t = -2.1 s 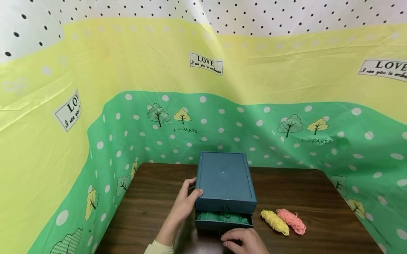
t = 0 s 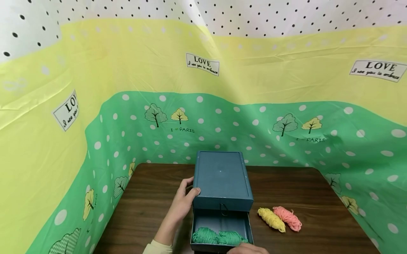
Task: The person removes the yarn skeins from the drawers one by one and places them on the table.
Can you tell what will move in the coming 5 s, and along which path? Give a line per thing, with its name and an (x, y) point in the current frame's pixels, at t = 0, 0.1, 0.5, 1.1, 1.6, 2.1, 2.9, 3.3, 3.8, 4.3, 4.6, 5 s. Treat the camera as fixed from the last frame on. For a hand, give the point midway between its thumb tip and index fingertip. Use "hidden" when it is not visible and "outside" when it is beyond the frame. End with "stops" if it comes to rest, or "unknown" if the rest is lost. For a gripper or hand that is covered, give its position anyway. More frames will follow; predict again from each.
slim green yarn skein: (231, 238) (231, 238) (231, 238) (231, 238) (231, 238) (225, 227) (228, 227) (233, 224) (240, 221) (252, 217) (258, 217) (262, 221)

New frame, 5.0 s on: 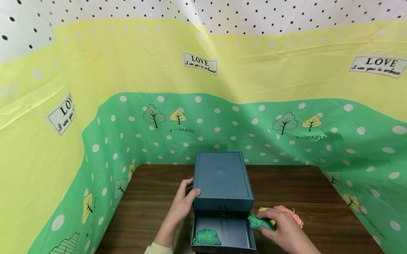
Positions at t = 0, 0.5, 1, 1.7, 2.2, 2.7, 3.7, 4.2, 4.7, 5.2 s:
slim green yarn skein: (262, 224) (267, 224) (266, 228) (264, 229) (263, 231) (269, 237) stops
right hand: (263, 225) (270, 226) (269, 230) (265, 231) (267, 228) (266, 220) (244, 224) (231, 231) (222, 234) (217, 239)

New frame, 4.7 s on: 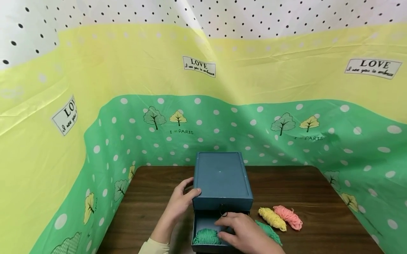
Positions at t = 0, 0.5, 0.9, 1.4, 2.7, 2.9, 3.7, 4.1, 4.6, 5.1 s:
plump green yarn skein: (207, 237) (205, 237) (206, 237) (206, 238) (220, 232) (223, 232) (240, 226) (254, 223) (270, 221) (284, 228)
right hand: (221, 233) (216, 238) (215, 239) (217, 239) (236, 234) (238, 234) (258, 227) (272, 224) (290, 223) (302, 229)

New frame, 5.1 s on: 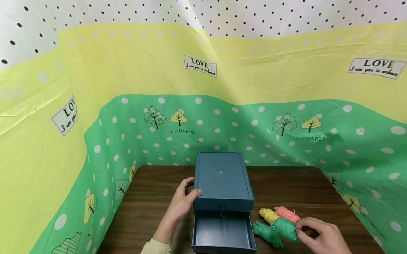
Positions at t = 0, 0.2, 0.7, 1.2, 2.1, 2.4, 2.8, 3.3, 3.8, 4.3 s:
plump green yarn skein: (285, 229) (288, 232) (291, 237) (292, 239) stops
right hand: (303, 231) (306, 234) (309, 237) (310, 240) (314, 237) (309, 232) (299, 227) (289, 227) (277, 230) (268, 238)

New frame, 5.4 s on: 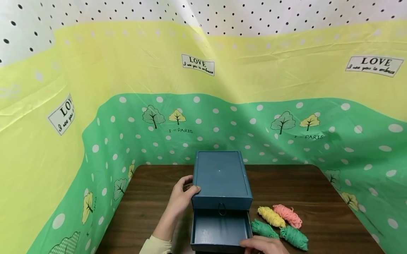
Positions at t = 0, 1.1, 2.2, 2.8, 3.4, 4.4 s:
blue drawer: (221, 234) (222, 233) hidden (222, 221) (221, 215) (222, 214)
right hand: (250, 252) outside unknown

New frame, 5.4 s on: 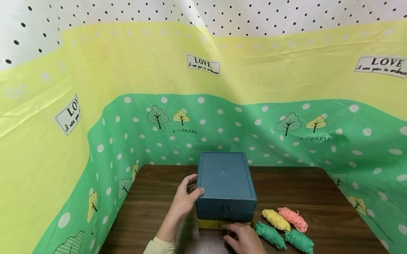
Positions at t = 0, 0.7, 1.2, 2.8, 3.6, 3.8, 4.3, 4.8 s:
yellow drawer: (224, 225) (224, 225) (224, 229) hidden (225, 240) stops
right hand: (230, 237) (228, 239) (228, 245) unknown

